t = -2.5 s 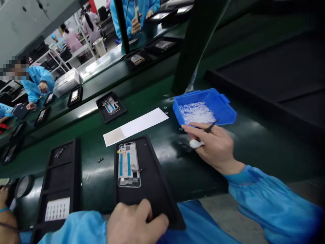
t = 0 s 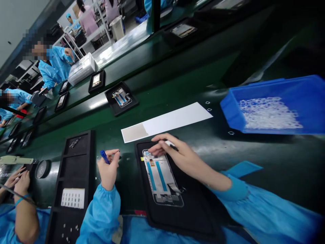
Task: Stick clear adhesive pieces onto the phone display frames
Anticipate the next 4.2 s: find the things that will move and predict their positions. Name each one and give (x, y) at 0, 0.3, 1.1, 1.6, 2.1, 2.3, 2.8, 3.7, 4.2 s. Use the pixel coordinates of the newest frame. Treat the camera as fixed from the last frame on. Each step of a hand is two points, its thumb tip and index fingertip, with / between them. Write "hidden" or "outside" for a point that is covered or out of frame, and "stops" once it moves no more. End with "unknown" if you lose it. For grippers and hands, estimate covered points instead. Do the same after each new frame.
black tweezers with white wrap: (169, 144) (160, 155) (161, 155) (164, 155) (165, 155) (165, 151) (167, 151) (168, 154) (311, 102)
blue pen tool with cream tip: (106, 158) (132, 176) (119, 175) (120, 168) (124, 178) (125, 171) (122, 166) (121, 164) (119, 165)
left hand: (118, 152)/(118, 152) (139, 160)/(141, 159) (114, 171)/(135, 174) (122, 157)/(131, 167) (137, 166)/(142, 168) (137, 165)/(140, 164) (135, 162)/(135, 162) (132, 160)/(132, 161) (132, 160)/(133, 160)
right hand: (156, 140)/(151, 142) (144, 159)/(144, 151) (147, 163)/(145, 148) (149, 159)/(149, 146) (151, 160)/(150, 147) (152, 158)/(151, 145) (152, 157)/(151, 146) (156, 163)/(151, 150) (288, 107)/(277, 93)

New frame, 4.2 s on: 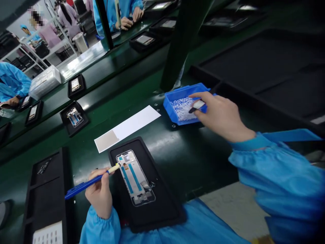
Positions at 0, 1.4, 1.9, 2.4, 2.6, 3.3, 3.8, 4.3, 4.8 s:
black tweezers with white wrap: (201, 102) (138, 148) (137, 148) (137, 149) (138, 148) (146, 137) (127, 128) (127, 129) (141, 146)
blue pen tool with cream tip: (92, 182) (113, 156) (117, 157) (98, 156) (120, 165) (136, 168) (122, 150) (123, 150) (118, 150)
left hand: (104, 172)/(105, 172) (123, 154)/(122, 154) (126, 153)/(125, 153) (108, 152)/(111, 153) (114, 163)/(119, 159) (126, 166)/(127, 158) (121, 152)/(119, 143) (120, 152)/(120, 143) (121, 150)/(121, 155)
right hand: (193, 107)/(186, 98) (137, 152)/(128, 150) (139, 152)/(128, 150) (135, 152)/(128, 151) (136, 150)/(129, 150) (137, 135)/(133, 134) (120, 131)/(124, 132) (120, 132)/(124, 132) (129, 147)/(136, 150)

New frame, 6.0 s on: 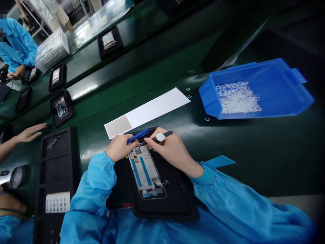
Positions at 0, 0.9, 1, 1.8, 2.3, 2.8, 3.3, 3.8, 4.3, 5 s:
black tray with phone frame: (156, 176) (156, 176) (156, 176) (156, 176) (153, 178) (146, 171) (91, 94) stops
black tweezers with white wrap: (159, 138) (160, 138) (158, 141) (164, 142) (192, 143) (200, 138) (188, 148) (290, 87) (320, 78) (313, 79)
blue pen tool with cream tip: (135, 138) (139, 138) (139, 139) (138, 138) (114, 174) (108, 181) (67, 106) (181, 106) (199, 130) (193, 132)
blue bin of clear pieces: (252, 91) (252, 91) (252, 91) (252, 91) (252, 91) (252, 91) (252, 91) (230, 91) (247, 84) (241, 86)
left hand: (137, 142)/(135, 146) (137, 143)/(136, 142) (137, 143)/(136, 143) (137, 143)/(136, 143) (119, 174)/(119, 167) (120, 176)/(109, 158) (77, 105)/(74, 105) (174, 107)/(182, 98) (190, 126)/(200, 113) (180, 124)/(195, 113)
right hand: (146, 138)/(152, 143) (146, 138)/(153, 144) (146, 139)/(152, 145) (149, 139)/(154, 145) (179, 134)/(166, 132) (196, 128)/(179, 122) (182, 138)/(171, 133) (277, 82)/(286, 79) (301, 77)/(308, 74) (298, 78)/(306, 73)

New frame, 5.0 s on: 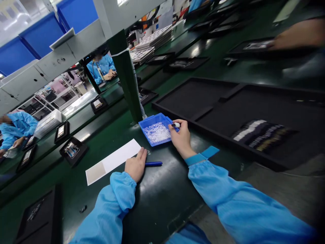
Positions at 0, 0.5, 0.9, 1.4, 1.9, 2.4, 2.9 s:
blue pen tool with cream tip: (150, 164) (145, 158) (141, 156) (153, 166) (152, 157) (153, 152) (145, 131)
left hand: (139, 160)/(146, 150) (137, 158)/(140, 146) (138, 154)/(133, 145) (144, 161)/(150, 153) (150, 159)/(149, 152) (149, 155)/(150, 154) (146, 132)/(147, 135)

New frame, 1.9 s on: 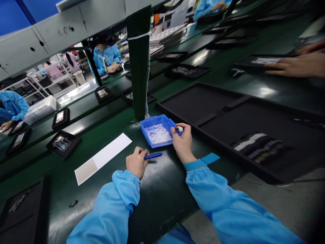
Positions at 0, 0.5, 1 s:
blue pen tool with cream tip: (150, 157) (151, 152) (147, 130)
left hand: (147, 158)/(147, 151) (147, 154)/(148, 153) (148, 131)/(149, 134)

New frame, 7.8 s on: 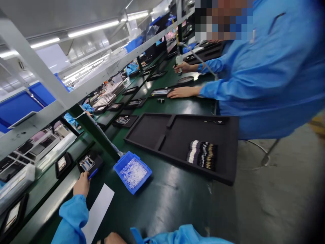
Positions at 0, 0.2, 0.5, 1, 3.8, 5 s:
black tray with phone frame: (90, 163) (82, 177) outside outside outside outside
black tweezers with white wrap: hidden (104, 242) (107, 231) (112, 212) outside outside
blue pen tool with cream tip: (91, 175) (79, 200) outside outside hidden outside
left hand: (89, 178)/(89, 176) (77, 201)/(78, 197) outside outside unknown
right hand: outside outside (98, 220)/(95, 220) (103, 213)/(105, 204) outside outside

